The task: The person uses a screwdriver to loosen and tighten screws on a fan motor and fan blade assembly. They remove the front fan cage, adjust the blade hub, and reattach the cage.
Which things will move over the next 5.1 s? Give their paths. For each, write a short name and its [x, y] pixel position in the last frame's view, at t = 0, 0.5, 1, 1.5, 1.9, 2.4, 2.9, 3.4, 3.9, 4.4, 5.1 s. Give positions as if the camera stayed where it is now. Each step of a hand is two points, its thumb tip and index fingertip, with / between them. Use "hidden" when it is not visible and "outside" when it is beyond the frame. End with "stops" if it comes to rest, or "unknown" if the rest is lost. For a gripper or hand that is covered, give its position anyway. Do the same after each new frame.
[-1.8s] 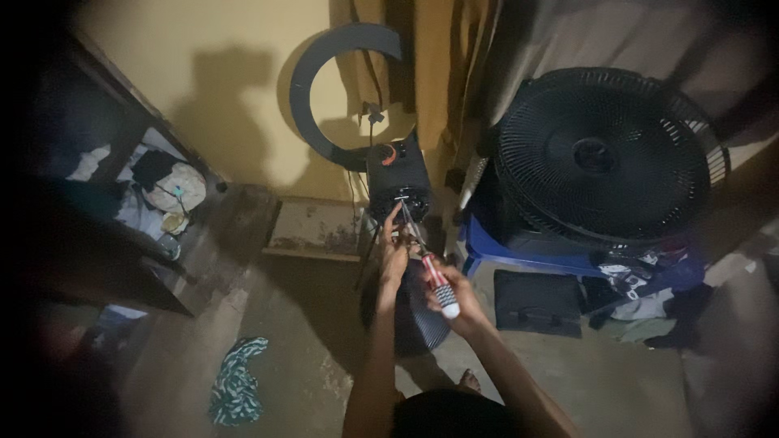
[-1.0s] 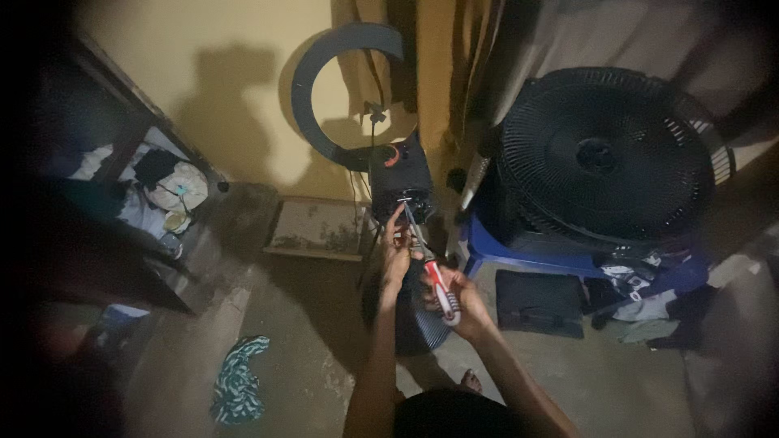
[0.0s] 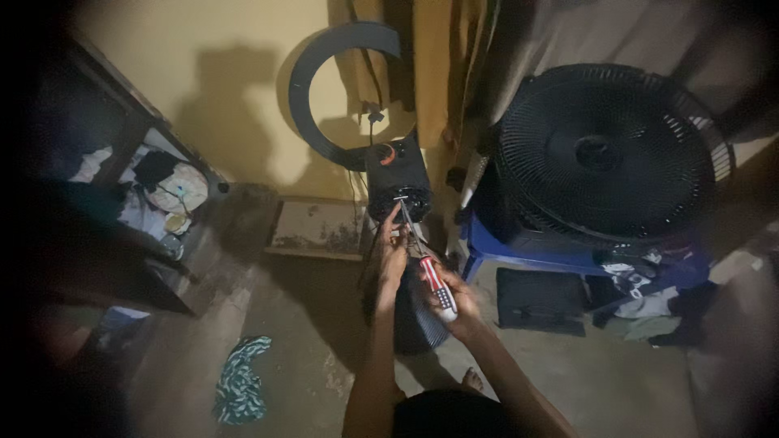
right hand: [443, 271]/[428, 263] [426, 270]/[427, 266] [444, 271]/[435, 264] [448, 267]/[429, 270] [441, 272]/[429, 260] [451, 274]/[433, 272] [439, 287]/[442, 265] [428, 269]/[423, 267] [428, 268]/[421, 271] [433, 267]/[424, 278] [434, 265]/[422, 269]

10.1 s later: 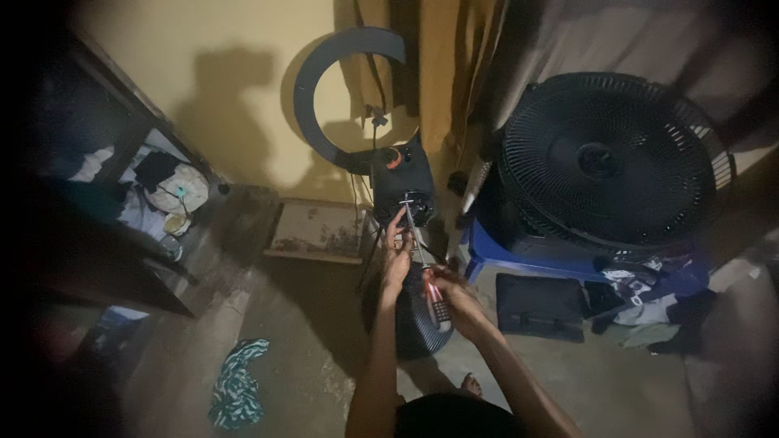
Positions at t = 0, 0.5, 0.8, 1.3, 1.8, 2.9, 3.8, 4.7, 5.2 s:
screwdriver with stars-and-stripes handle: [427, 271] [427, 269] [427, 269] [437, 268] [513, 256] [669, 198] [614, 191] [619, 205] [582, 233]
black rear fan cage with center hole: [609, 159] [609, 159] [609, 159] [609, 159] [609, 159] [609, 159] [609, 181] [616, 185] [583, 207]
left hand: [409, 230]/[404, 210] [412, 230]/[403, 209] [409, 229]/[403, 208] [412, 231]/[404, 214] [487, 234]/[486, 217] [609, 192]/[612, 179] [591, 211]/[592, 190] [604, 222]/[599, 193] [571, 233]/[575, 215]
right hand: [433, 278]/[426, 271] [440, 272]/[428, 271] [441, 271]/[422, 276] [440, 278]/[428, 285] [493, 265]/[485, 258] [655, 207]/[659, 211] [608, 210]/[626, 200] [629, 218]/[641, 214] [602, 248]/[606, 244]

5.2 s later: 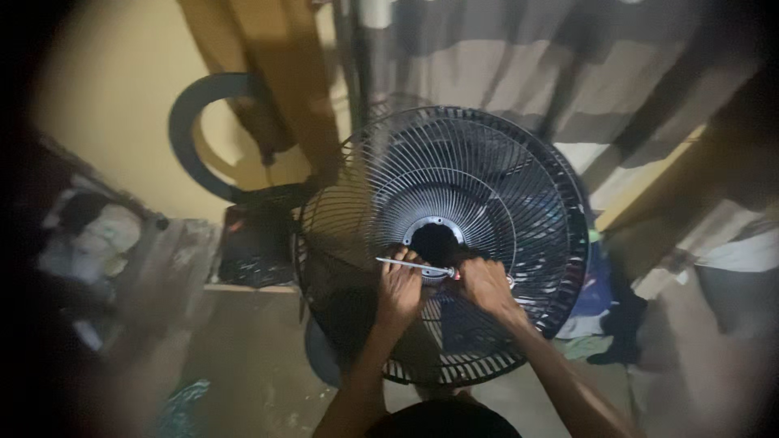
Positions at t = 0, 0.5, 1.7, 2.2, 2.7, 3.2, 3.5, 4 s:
screwdriver with stars-and-stripes handle: [443, 270] [330, 309] [288, 319] [291, 318] [296, 317] [294, 323] [299, 322] [302, 328]
black rear fan cage with center hole: [439, 243] [313, 273] [261, 304] [268, 307] [259, 313] [255, 319] [259, 319] [252, 325]
left hand: [423, 275]/[422, 257] [315, 324]/[297, 302] [257, 328]/[250, 315] [267, 323]/[265, 311] [259, 330]/[257, 329] [264, 325]/[257, 309] [272, 325]/[268, 312] [268, 328]/[259, 310]
right hand: [463, 283]/[467, 279] [346, 319]/[349, 311] [303, 313]/[301, 302] [305, 317]/[305, 306] [307, 314]/[315, 317] [295, 324]/[301, 312] [297, 326]/[309, 321] [303, 334]/[306, 320]

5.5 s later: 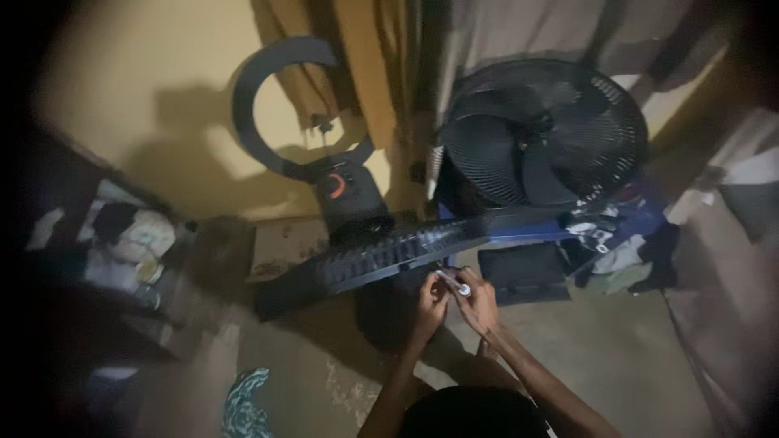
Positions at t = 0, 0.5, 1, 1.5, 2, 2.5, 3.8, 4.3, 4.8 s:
screwdriver with stars-and-stripes handle: [453, 282] [577, 217] [598, 145] [564, 142] [567, 134] [565, 129] [575, 124] [587, 131] [607, 73]
black three-blade fan propeller: [539, 127] [539, 127] [539, 127] [539, 127] [539, 127] [539, 127] [539, 127] [559, 130] [563, 100]
left hand: [448, 290]/[442, 275] [554, 243]/[548, 238] [559, 163]/[552, 159] [538, 146]/[534, 142] [556, 148]/[560, 137] [540, 147]/[537, 146] [553, 154]/[550, 157] [563, 136]/[549, 139] [531, 118]/[547, 122]
right hand: [452, 286]/[450, 275] [560, 218]/[558, 216] [594, 152]/[585, 146] [569, 155]/[567, 151] [571, 146]/[566, 140] [570, 146]/[559, 132] [574, 135]/[568, 126] [570, 129]/[575, 129] [598, 84]/[606, 80]

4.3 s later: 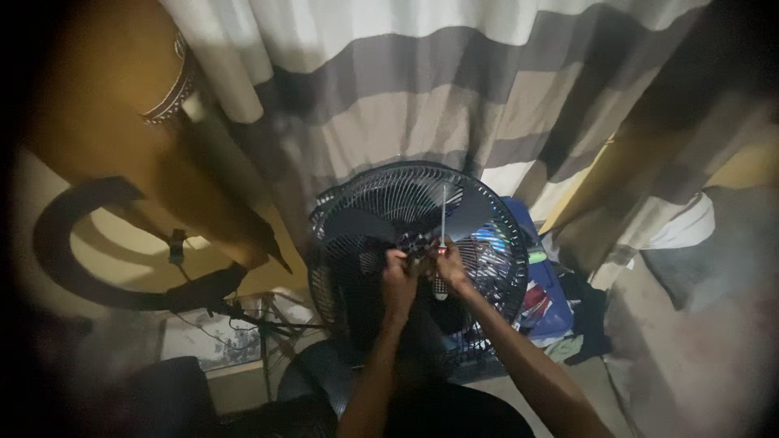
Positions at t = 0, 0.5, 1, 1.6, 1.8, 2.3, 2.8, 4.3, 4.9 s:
screwdriver with stars-and-stripes handle: [442, 246] [419, 220] [392, 245] [398, 260] [404, 258] [401, 260] [390, 251] [445, 247] [412, 242]
black three-blade fan propeller: [414, 247] [403, 226] [397, 234] [392, 234] [395, 231] [392, 231] [391, 232] [413, 244] [413, 244]
left hand: [413, 259]/[404, 260] [387, 234]/[405, 235] [390, 231]/[410, 221] [397, 229]/[408, 211] [395, 231]/[407, 212] [401, 232]/[404, 211] [387, 233]/[406, 219] [380, 230]/[400, 216] [391, 228]/[406, 217]
right hand: [425, 246]/[430, 245] [413, 232]/[419, 228] [408, 257]/[402, 238] [404, 263]/[388, 256] [406, 263]/[392, 258] [401, 264]/[392, 253] [403, 262]/[399, 247] [427, 253]/[426, 250] [405, 261]/[409, 247]

